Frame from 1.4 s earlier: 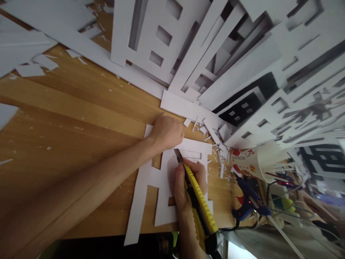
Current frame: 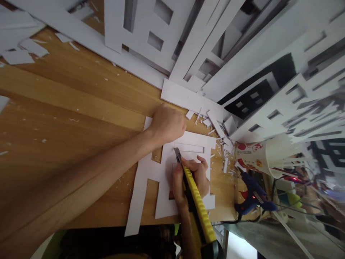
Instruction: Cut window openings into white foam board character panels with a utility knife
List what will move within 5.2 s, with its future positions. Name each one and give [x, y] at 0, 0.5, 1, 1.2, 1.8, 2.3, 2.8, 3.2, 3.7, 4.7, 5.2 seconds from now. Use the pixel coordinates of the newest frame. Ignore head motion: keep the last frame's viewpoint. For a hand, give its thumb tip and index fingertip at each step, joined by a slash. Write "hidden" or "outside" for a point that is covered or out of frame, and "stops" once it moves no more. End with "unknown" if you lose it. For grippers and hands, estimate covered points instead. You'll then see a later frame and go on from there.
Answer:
yellow utility knife: [196, 200] [198, 202] [198, 195] [197, 194] [198, 194] [197, 196] [203, 198] [199, 190] [196, 196] [197, 193] [197, 191]
right hand: [181, 166]/[179, 164] [183, 165]/[180, 164] [181, 160]/[181, 157] [180, 160]/[181, 157] [179, 159]/[180, 157] [180, 161]/[179, 159] [185, 163]/[188, 163] [182, 160]/[187, 157] [180, 162]/[180, 161] [180, 160]/[182, 157] [180, 158]/[179, 154]

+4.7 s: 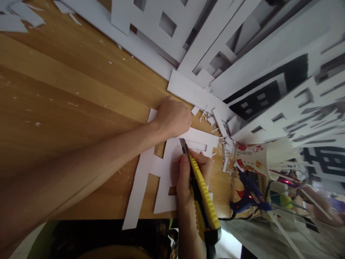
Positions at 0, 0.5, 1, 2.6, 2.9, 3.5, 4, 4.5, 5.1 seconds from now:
yellow utility knife: [201, 190] [200, 188] [199, 192] [199, 188] [200, 189] [224, 176] [224, 174] [210, 192] [218, 184]

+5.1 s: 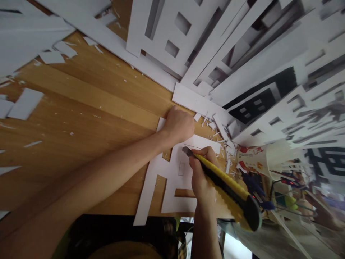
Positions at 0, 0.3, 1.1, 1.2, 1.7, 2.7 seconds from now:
yellow utility knife: [221, 182] [226, 138] [225, 169] [225, 147] [215, 202] [223, 241]
right hand: [194, 155]/[195, 156] [193, 144]/[194, 146] [194, 151]/[194, 152] [195, 145]/[195, 148] [199, 165]/[197, 166] [225, 203]/[229, 205]

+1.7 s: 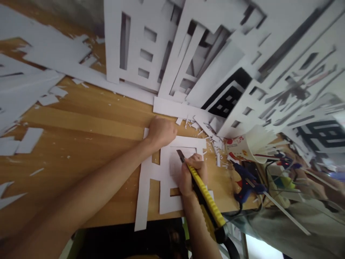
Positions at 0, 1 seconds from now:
yellow utility knife: [202, 192] [220, 229]
right hand: [184, 162]/[183, 164] [214, 193]/[217, 193]

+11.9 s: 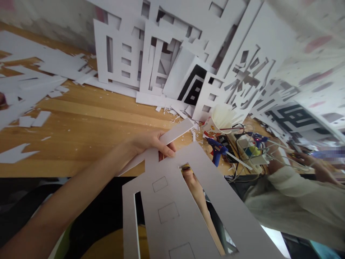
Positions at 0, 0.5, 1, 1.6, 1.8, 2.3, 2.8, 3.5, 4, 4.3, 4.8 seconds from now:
yellow utility knife: hidden hidden hidden [210, 168] [221, 168] [221, 180] [206, 181] [176, 117] [172, 122] [171, 119] [171, 119]
white foam board character panel with slots and three marked squares: [170, 209] [169, 204] [147, 149] [149, 144] stops
left hand: [175, 158]/[172, 156] [174, 154]/[170, 153] [152, 119]/[153, 113] [163, 127]/[162, 123] [161, 127]/[159, 127] [160, 116]/[155, 120] [150, 103]/[149, 105] [172, 120]/[165, 114] [171, 113]/[164, 115] [166, 103]/[166, 107] [164, 107]/[166, 113]

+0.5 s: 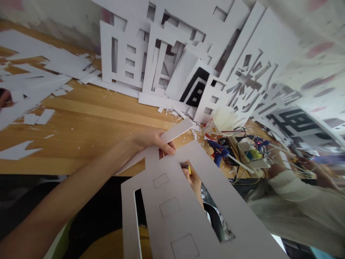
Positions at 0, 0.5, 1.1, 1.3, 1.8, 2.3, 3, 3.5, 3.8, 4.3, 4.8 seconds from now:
yellow utility knife: hidden hidden [211, 169] [222, 170] [221, 181] [207, 182] [178, 118] [174, 123] stops
white foam board character panel with slots and three marked squares: [170, 205] [149, 149] [150, 144] stops
left hand: [176, 155]/[171, 154] [155, 119]/[155, 114] [164, 128]/[163, 124] [162, 128]/[161, 127] [162, 116]/[157, 121] [152, 104]/[151, 105] [173, 121]/[167, 115] [172, 113]/[165, 116] [168, 104]/[168, 108] [166, 108]/[168, 114] [171, 117]/[171, 117]

